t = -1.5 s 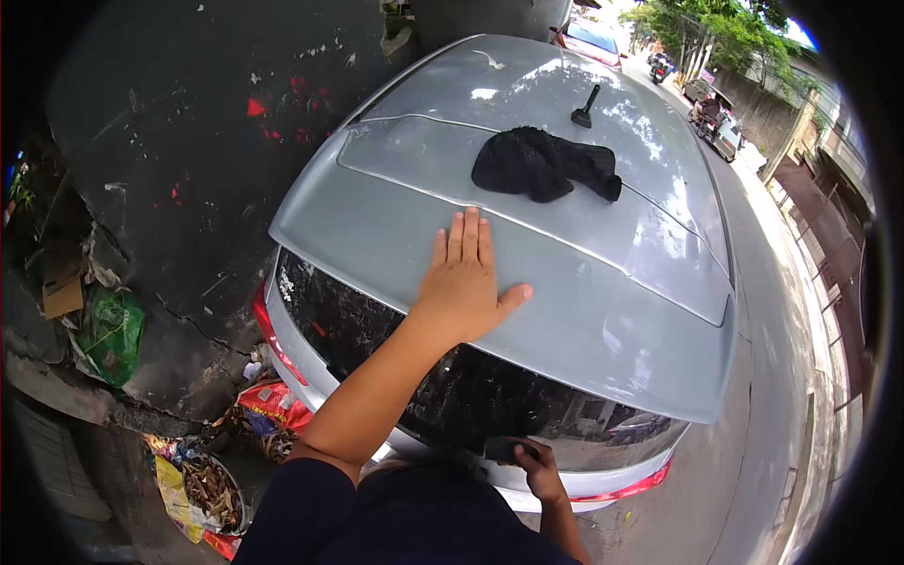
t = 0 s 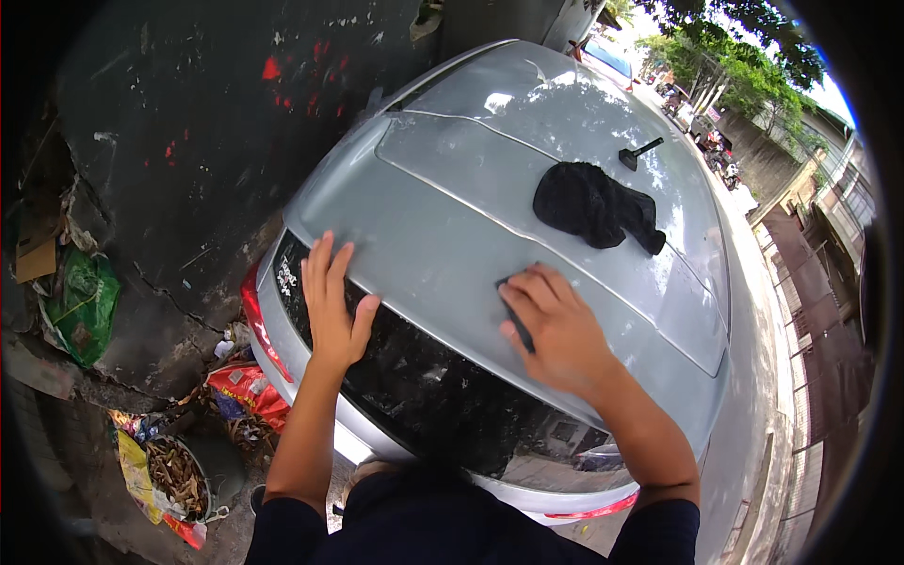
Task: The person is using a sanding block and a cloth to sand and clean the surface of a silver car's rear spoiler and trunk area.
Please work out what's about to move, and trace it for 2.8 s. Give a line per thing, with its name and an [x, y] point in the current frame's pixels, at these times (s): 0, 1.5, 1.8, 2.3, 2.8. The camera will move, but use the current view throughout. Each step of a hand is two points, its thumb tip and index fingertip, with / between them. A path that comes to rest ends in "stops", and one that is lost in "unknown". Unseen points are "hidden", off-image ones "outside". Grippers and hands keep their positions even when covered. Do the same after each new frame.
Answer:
dark gray sandpaper piece: [517, 316] [516, 343] [379, 246] hidden hidden
left hand: [375, 295]/[347, 249] [365, 331]/[334, 312] [374, 328]/[341, 309] [386, 309]/[356, 290] [388, 302]/[362, 286]
right hand: [506, 334]/[509, 291] [521, 399]/[493, 345] [402, 304]/[372, 252] [453, 265]/[425, 223] unknown

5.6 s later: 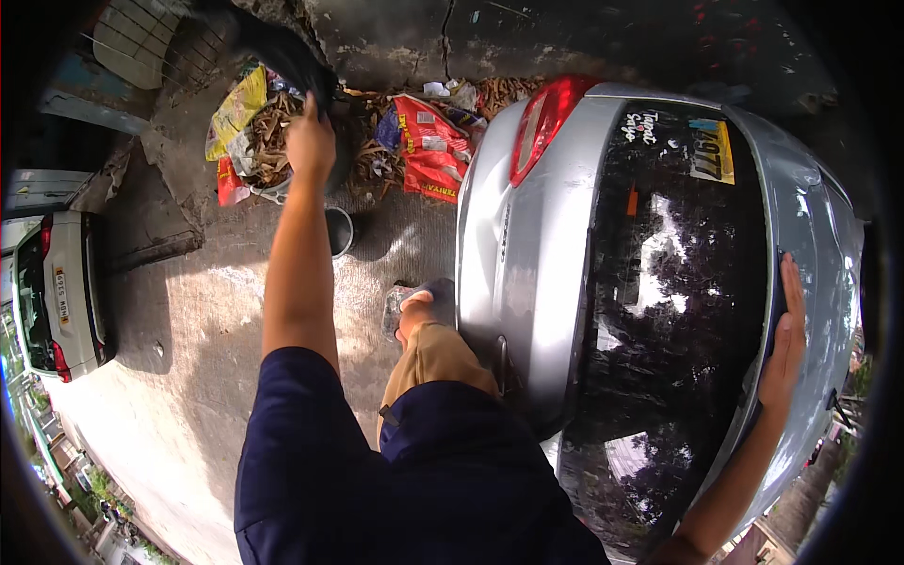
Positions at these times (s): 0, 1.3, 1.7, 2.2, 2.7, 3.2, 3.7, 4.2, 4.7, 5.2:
black cloth: [282, 51] outside [267, 111] [360, 238] hidden hidden outside [310, 244] [255, 483] hidden
right hand: [789, 313]/[786, 263] [787, 307]/[785, 260] [785, 313]/[786, 266] [790, 310]/[786, 263] [786, 319]/[781, 274] [789, 330]/[784, 281] [741, 304]/[747, 260] [766, 305]/[771, 260] [779, 309]/[776, 269] [771, 283]/[768, 243]

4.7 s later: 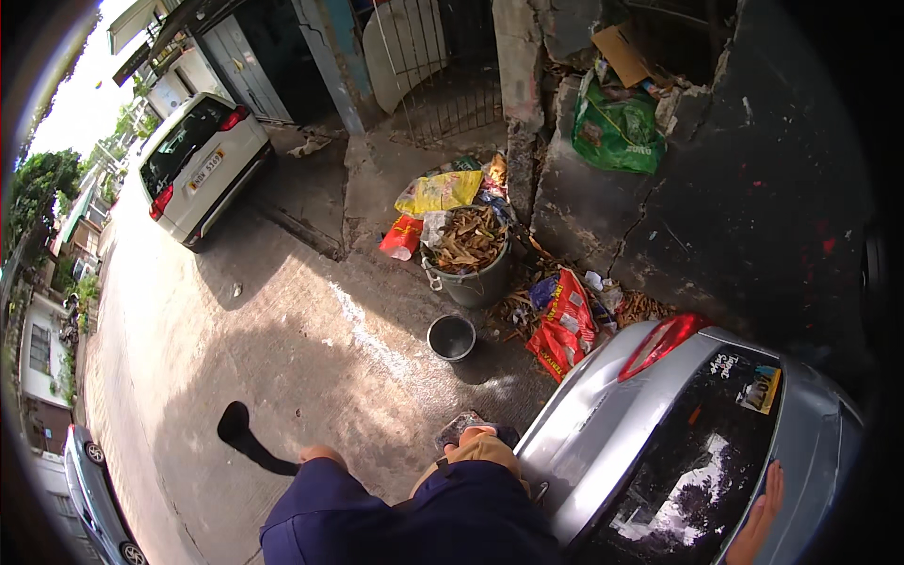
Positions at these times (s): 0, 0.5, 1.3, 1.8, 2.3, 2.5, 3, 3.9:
black cloth: [249, 441] outside [661, 115] [709, 214] [817, 476] hidden hidden hidden
dark gray sandpaper piece: hidden hidden hidden outside outside outside outside [737, 544]
left hand: [357, 461]/[356, 454] [546, 17]/outside [472, 358]/[469, 352] [675, 161]/[692, 173] [805, 477]/[823, 441] unknown
right hand: [765, 496]/[772, 468] [768, 488]/[776, 461] [710, 529]/[725, 494] outside outside outside unknown

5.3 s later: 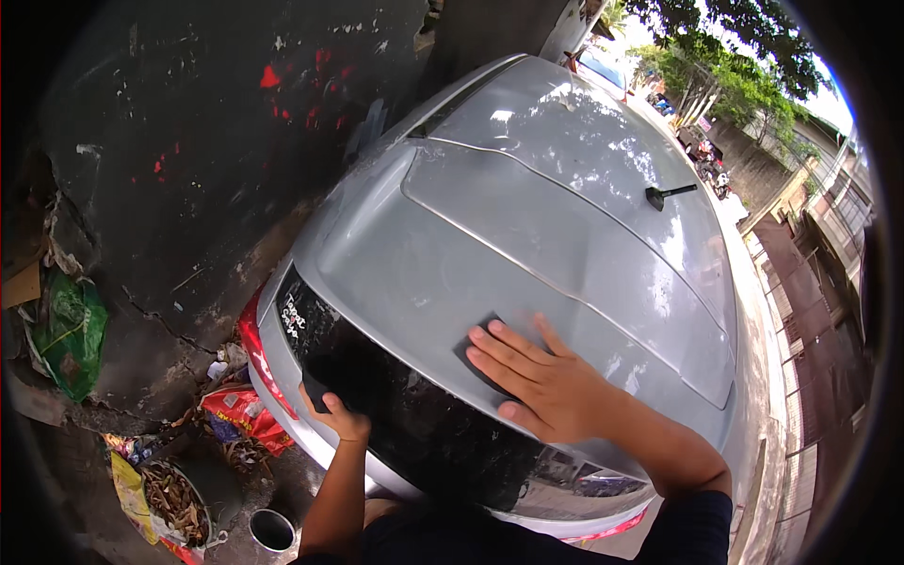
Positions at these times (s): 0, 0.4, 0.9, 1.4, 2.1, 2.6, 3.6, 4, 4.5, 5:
black cloth: [336, 384] [301, 390] [315, 380] [325, 376] [326, 370] [324, 371] [334, 366] stops
dark gray sandpaper piece: [486, 349] [510, 331] [520, 323] [530, 316] [439, 248] [410, 232] [395, 216] [407, 224] [391, 215] [382, 206]
left hand: [328, 394]/[316, 366] [305, 387]/[280, 384] [328, 378]/[294, 372] [338, 366]/[305, 363] [338, 365]/[306, 363] [339, 367]/[308, 364] [351, 364]/[317, 360] stops
right hand: [498, 404]/[475, 347] [521, 379]/[490, 331] unknown

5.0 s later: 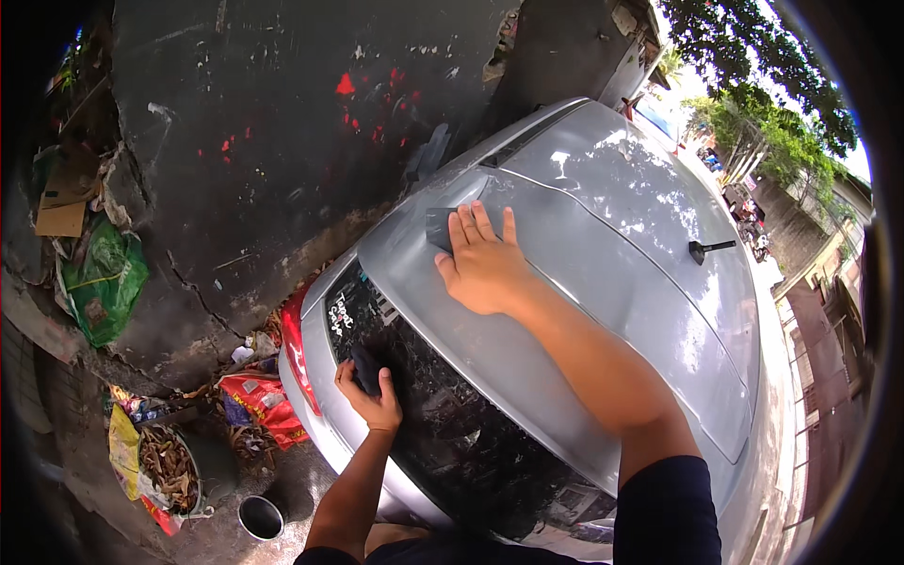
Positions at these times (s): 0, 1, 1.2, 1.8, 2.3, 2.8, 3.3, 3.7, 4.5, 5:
dark gray sandpaper piece: [444, 229] [470, 256] [463, 300] [488, 312] [503, 344] [500, 315] [484, 247] [489, 260] [545, 368] [540, 310]
right hand: [436, 271]/[452, 229] [475, 289]/[474, 246] [485, 334]/[472, 285] [506, 322]/[493, 273] [515, 390]/[496, 340] [511, 360]/[492, 307] [490, 311]/[480, 261] [499, 300]/[485, 254] [555, 402]/[540, 348] [544, 371]/[539, 316]

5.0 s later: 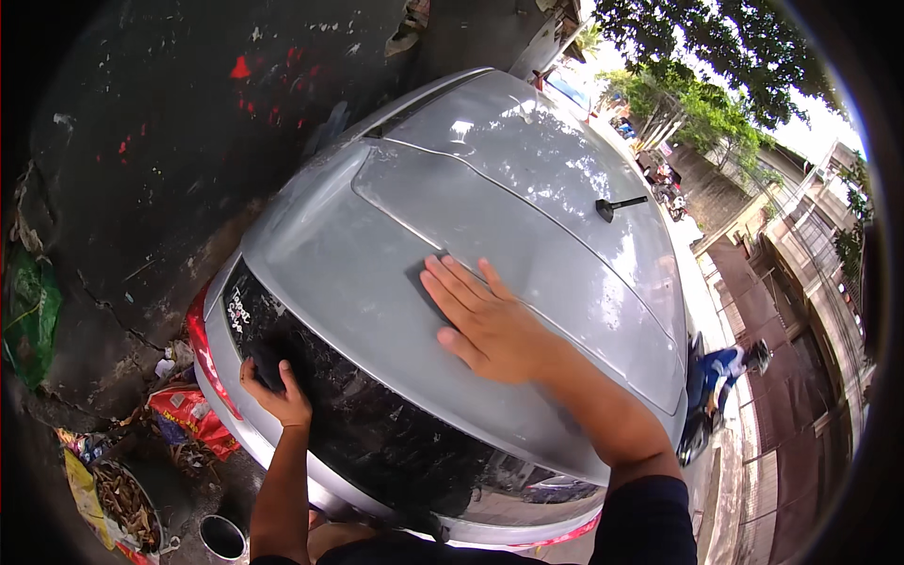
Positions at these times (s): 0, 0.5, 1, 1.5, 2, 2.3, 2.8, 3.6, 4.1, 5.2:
dark gray sandpaper piece: [431, 280] [485, 355] [480, 303] [340, 260] [320, 270] [448, 374] [411, 350] [400, 306] [453, 349] [514, 375]
right hand: [443, 345]/[431, 286] [474, 402]/[489, 341] [478, 377]/[484, 317] [364, 318]/[341, 265] [347, 336]/[315, 287] [459, 413]/[422, 367] [433, 405]/[399, 353] [418, 360]/[385, 306] [468, 388]/[437, 335] [543, 408]/[533, 383]

